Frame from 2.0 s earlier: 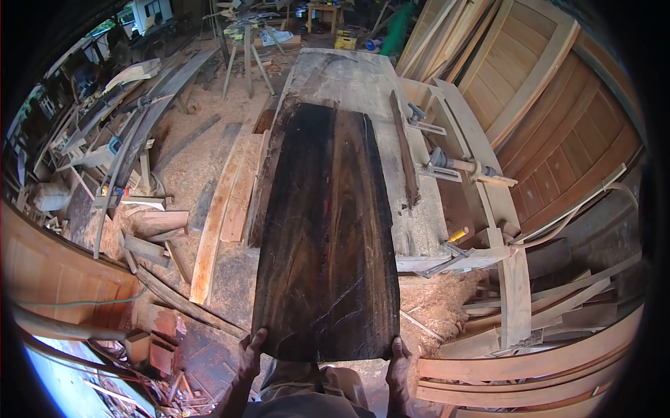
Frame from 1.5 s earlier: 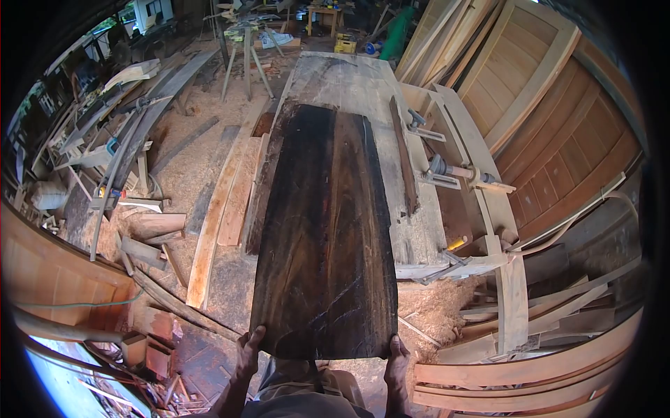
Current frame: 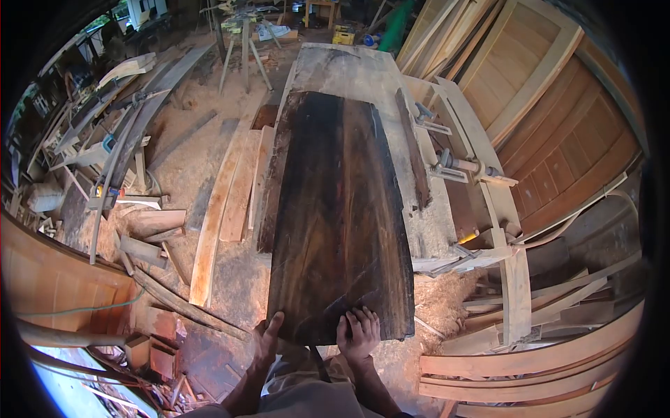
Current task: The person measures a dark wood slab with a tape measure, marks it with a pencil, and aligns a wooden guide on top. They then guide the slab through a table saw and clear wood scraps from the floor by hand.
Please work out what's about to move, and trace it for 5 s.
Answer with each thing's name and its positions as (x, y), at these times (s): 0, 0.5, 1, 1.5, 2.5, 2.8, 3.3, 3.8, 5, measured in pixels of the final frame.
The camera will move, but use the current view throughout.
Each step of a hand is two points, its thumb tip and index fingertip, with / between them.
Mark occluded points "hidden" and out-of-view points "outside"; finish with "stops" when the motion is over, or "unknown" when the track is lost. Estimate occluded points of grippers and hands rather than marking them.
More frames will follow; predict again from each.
dark wood slab: (340, 209) (338, 201) (336, 192) (339, 183) (339, 171) (338, 165) (337, 156) (336, 148) (333, 130)
left hand: (279, 317)/(279, 330) (280, 301)/(284, 311) (280, 288)/(284, 302) (284, 293)/(264, 276) (285, 269)/(273, 260) (287, 260)/(274, 253) (289, 248)/(276, 241) (289, 232)/(277, 226) (293, 210)/(281, 204)
right hand: (346, 319)/(350, 314) (347, 304)/(350, 300) (347, 290)/(350, 286) (346, 291)/(352, 284) (350, 270)/(353, 266) (351, 264)/(353, 260) (349, 250)/(351, 246) (349, 236)/(351, 233) (341, 209)/(344, 206)

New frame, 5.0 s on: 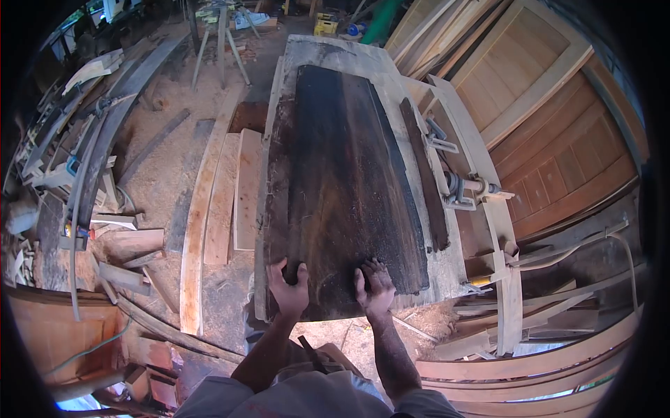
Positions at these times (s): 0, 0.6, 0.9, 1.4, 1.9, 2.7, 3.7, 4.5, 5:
dark wood slab: (349, 169) (346, 152) (346, 143) (346, 136) (344, 126) (344, 113) (335, 95) (325, 76) (323, 74)
long dark-edged wood offcut strip: hidden hidden hidden hidden hidden hidden (383, 107) (375, 89) (379, 85)
left hand: (303, 270)/(288, 264) (301, 238)/(286, 233) (300, 223)/(287, 218) (301, 208)/(288, 204) (300, 187)/(287, 183) (300, 159)/(288, 155) (301, 125)/(289, 121) (292, 108)/(281, 109) (292, 112)/(282, 110)
right hand: (361, 270)/(364, 266) (359, 243)/(362, 238) (358, 228)/(360, 224) (357, 214)/(359, 210) (354, 193)/(356, 190) (351, 166)/(352, 165) (344, 128)/(346, 128) (381, 118)/(399, 120) (382, 121)/(396, 125)

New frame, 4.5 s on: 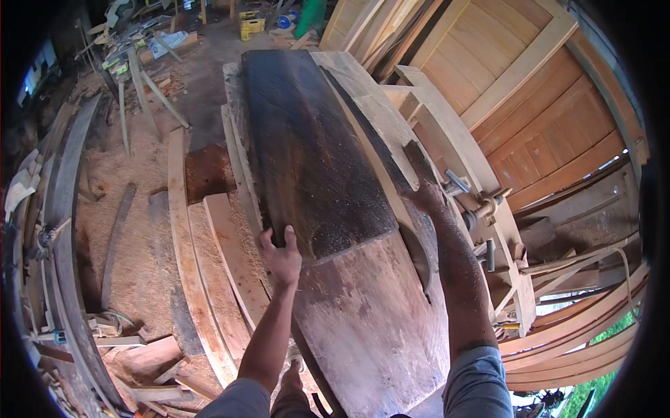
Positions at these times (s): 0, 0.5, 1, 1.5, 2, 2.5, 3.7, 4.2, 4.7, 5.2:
long dark-edged wood offcut strip: (379, 144) (376, 130) (394, 133) (476, 215) (455, 316) (414, 370) outside stops
left hand: (289, 229)/(272, 231) (290, 231)/(274, 231) (289, 230)/(273, 231) (288, 224)/(272, 226) (229, 368)/(220, 370) (357, 388)/(326, 396) (347, 384)/(315, 396) (313, 395)/(289, 394) (432, 375)/(428, 374) (429, 359)/(414, 368)
right hand: (401, 194)/(418, 185) (398, 192)/(411, 187) (428, 179)/(438, 167) (522, 289)/(535, 270) (480, 394)/(490, 383) outside outside (462, 383)/(463, 378) (447, 402)/(447, 402) (421, 390)/(426, 390)

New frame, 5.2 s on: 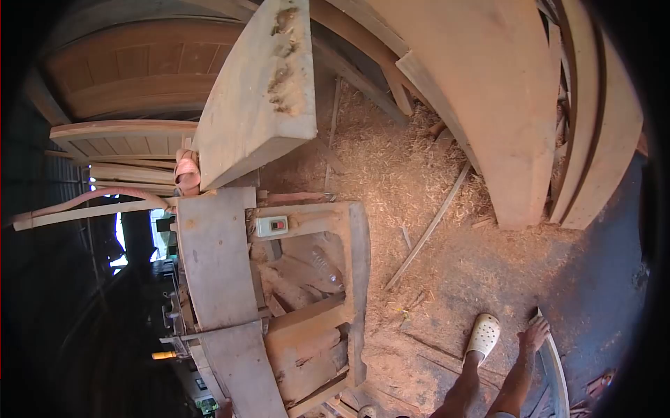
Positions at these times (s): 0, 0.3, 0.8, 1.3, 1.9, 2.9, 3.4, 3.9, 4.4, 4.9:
long dark-edged wood offcut strip: (554, 371) (553, 377) (547, 398) (262, 222) (373, 164) hidden hidden hidden hidden hidden
left hand: (233, 392)/(229, 400) (230, 399)/(228, 406) (237, 396)/(240, 402) (239, 398)/(244, 408) (239, 403)/(246, 413) (232, 405)/(233, 416) (233, 398)/(241, 404) outside outside outside

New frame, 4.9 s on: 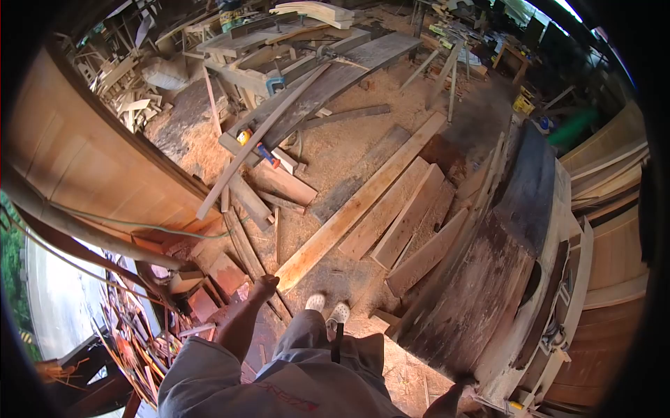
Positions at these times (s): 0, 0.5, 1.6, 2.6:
left hand: (278, 282)/(274, 283) (264, 283)/(257, 288) (366, 101)/(363, 108) (382, 96)/(367, 99)
right hand: (481, 381)/(473, 391) (418, 384)/(412, 390) (452, 171)/(452, 171) (416, 97)/(422, 104)

